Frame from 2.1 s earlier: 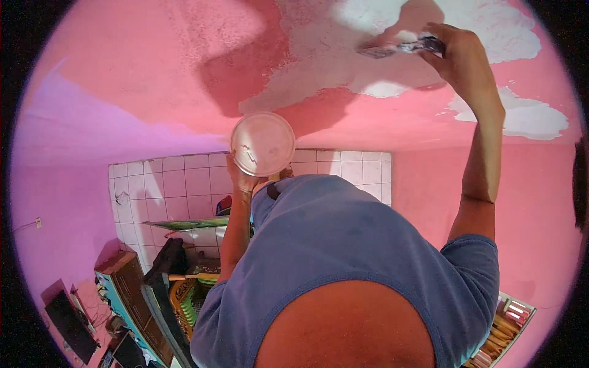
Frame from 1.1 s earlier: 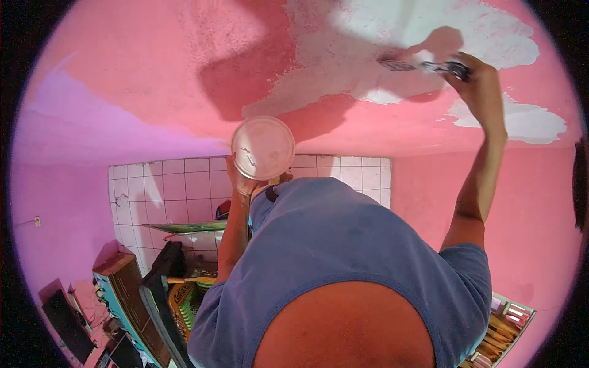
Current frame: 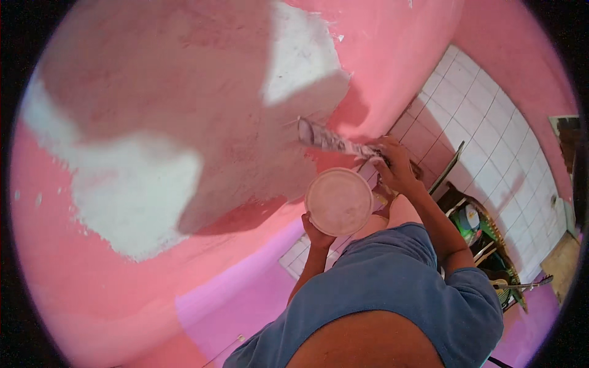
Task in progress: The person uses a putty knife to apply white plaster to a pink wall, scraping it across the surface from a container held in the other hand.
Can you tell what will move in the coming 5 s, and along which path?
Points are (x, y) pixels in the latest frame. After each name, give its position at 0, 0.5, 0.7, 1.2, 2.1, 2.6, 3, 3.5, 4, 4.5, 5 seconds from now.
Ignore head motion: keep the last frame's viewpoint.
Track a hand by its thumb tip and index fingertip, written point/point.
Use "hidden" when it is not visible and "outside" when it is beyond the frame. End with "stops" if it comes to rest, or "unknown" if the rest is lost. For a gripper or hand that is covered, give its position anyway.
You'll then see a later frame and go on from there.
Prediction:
metal putty knife: (341, 144) (315, 153) (300, 147) (279, 155) (285, 142) (285, 131) (278, 126) (277, 131) (282, 143) (304, 123) (289, 124)
round white plastic lid: (340, 201) (343, 200) (343, 203) (350, 203) stops
left hand: (308, 213)/(324, 198) (312, 208)/(328, 195) (313, 210)/(329, 199) (319, 209)/(336, 198) (319, 208)/(337, 198) (321, 207)/(339, 197) (318, 207)/(338, 195) (321, 205)/(337, 197) (318, 206)/(336, 196) (328, 208)/(342, 198) (320, 208)/(339, 196)
right hand: (367, 163)/(367, 144) (346, 157)/(339, 140) (332, 150)/(324, 134) (307, 140)/(302, 132) (316, 133)/(308, 126) (319, 124)/(311, 114) (315, 121)/(308, 109) (310, 126)/(308, 109) (313, 129)/(308, 115) (329, 120)/(326, 102) (316, 127)/(312, 111)

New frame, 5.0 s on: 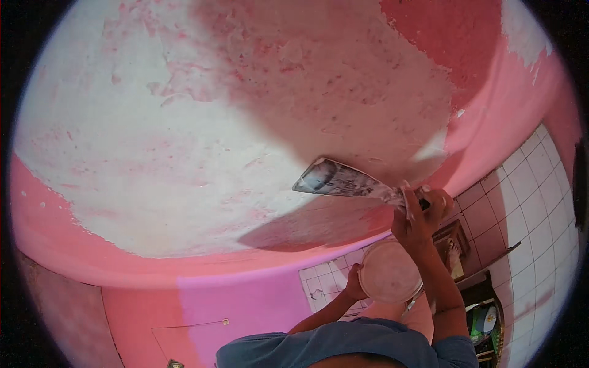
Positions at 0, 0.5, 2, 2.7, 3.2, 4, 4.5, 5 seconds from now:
metal putty knife: (365, 187) (387, 176) (423, 179) (342, 231) (472, 244) (461, 322) (452, 307) (448, 303)
round white plastic lid: (390, 271) (391, 271) (387, 272) (386, 275) (402, 259) (441, 275) (443, 263) (445, 258)
left hand: (359, 264)/(383, 260) (360, 262)/(380, 257) (355, 263)/(380, 260) (353, 266)/(373, 261) (366, 248)/(392, 243) (415, 230)/(446, 239) (413, 222)/(447, 231) (414, 215)/(447, 223)
right hand: (394, 203)/(398, 184) (407, 192)/(416, 173) (401, 211)/(422, 197) (325, 256)/(340, 244) (475, 276)/(488, 255) (468, 344)/(478, 327) (458, 328)/(467, 312) (453, 325)/(461, 309)

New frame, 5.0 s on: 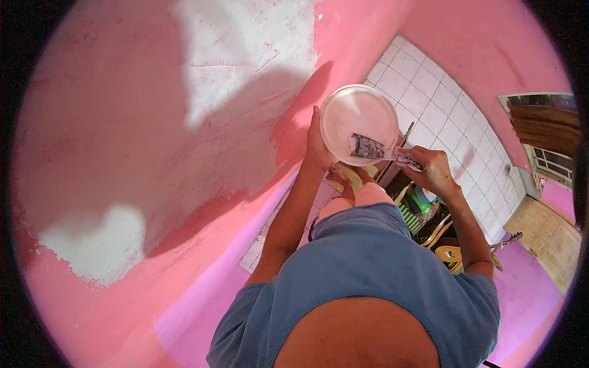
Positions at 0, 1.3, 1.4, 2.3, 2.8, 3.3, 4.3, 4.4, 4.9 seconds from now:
metal putty knife: (387, 154) (385, 122) (385, 122) (397, 128) (384, 138) (393, 137) (389, 122) (382, 123) (388, 121)
round white plastic lid: (359, 125) (360, 116) (360, 116) (374, 137) (371, 137) (365, 127) (358, 116) (358, 114) (360, 108)
left hand: (315, 106)/(345, 102) (313, 114)/(338, 101) (313, 114)/(338, 101) (336, 113)/(363, 112) (333, 112)/(358, 116) (322, 109)/(349, 106) (312, 114)/(336, 102) (312, 111)/(336, 100) (314, 109)/(338, 96)
right hand: (405, 166)/(401, 150) (410, 143)/(408, 127) (408, 144)/(407, 127) (413, 139)/(409, 128) (403, 146)/(396, 132) (410, 149)/(405, 133) (400, 146)/(403, 124) (401, 151)/(402, 129) (414, 142)/(407, 126)

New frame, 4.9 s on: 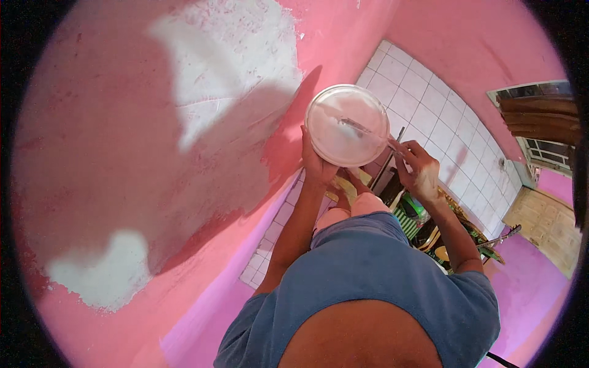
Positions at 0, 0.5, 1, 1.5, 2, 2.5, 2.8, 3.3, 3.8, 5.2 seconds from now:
metal putty knife: (375, 137) (380, 134) (379, 132) (382, 130) (384, 131) (385, 130) (386, 130) (388, 128) (388, 126) (394, 136)
round white plastic lid: (347, 126) (342, 128) (347, 120) (346, 119) (350, 116) (347, 116) (344, 112) stops
left hand: (302, 130)/(325, 115) (300, 132)/(318, 117) (305, 123)/(324, 109) (305, 121)/(324, 106) (306, 117)/(325, 102) (304, 120)/(324, 105) (302, 119)/(321, 103) (307, 119)/(326, 105) stops
right hand: (403, 156)/(394, 141) (399, 157)/(395, 140) (404, 152)/(397, 137) (407, 157)/(402, 140) (404, 154)/(400, 135) (405, 156)/(401, 136) (405, 159)/(403, 138) (408, 154)/(404, 135) (404, 151)/(402, 133) (410, 155)/(409, 140)

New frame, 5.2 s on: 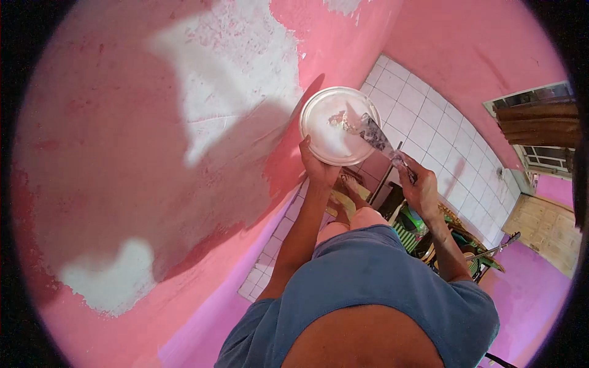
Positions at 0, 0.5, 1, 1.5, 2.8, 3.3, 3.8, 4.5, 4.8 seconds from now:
metal putty knife: (388, 150) (380, 144) (377, 146) (388, 141) (389, 154) (375, 137) (376, 136) (380, 139) (380, 146)
round white plastic lid: (340, 126) (339, 126) (341, 129) (339, 129) (341, 132) stops
left hand: (307, 137)/(321, 120) (306, 137)/(321, 121) (307, 139)/(324, 125) (304, 142)/(319, 126) (307, 142)/(321, 127) (312, 142)/(327, 130) (315, 141)/(331, 130) (309, 142)/(323, 128) (310, 145)/(324, 132)
right hand: (404, 168)/(403, 154) (400, 168)/(396, 147) (399, 166)/(397, 148) (404, 163)/(401, 145) (408, 163)/(407, 159) (400, 161)/(394, 143) (395, 162)/(388, 142) (401, 160)/(394, 142) (396, 157)/(390, 152)

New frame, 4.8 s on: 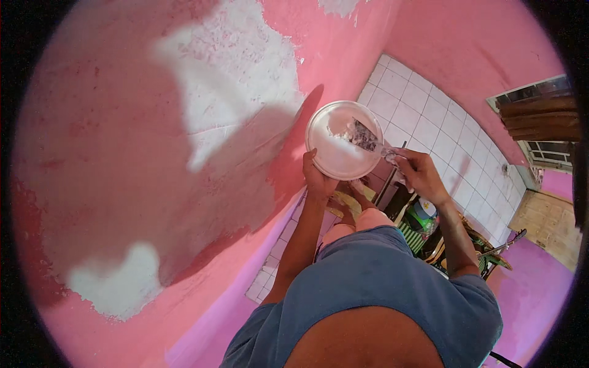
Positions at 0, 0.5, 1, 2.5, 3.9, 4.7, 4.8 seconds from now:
metal putty knife: (382, 148) (376, 143) (375, 149) (374, 155) (382, 146) (366, 147) (368, 158)
right hand: (399, 159)/(392, 154) (393, 162)/(388, 143) (393, 171)/(387, 150) (396, 171)/(389, 158) (398, 162)/(393, 152) (385, 171)/(381, 155) (384, 175)/(381, 159)

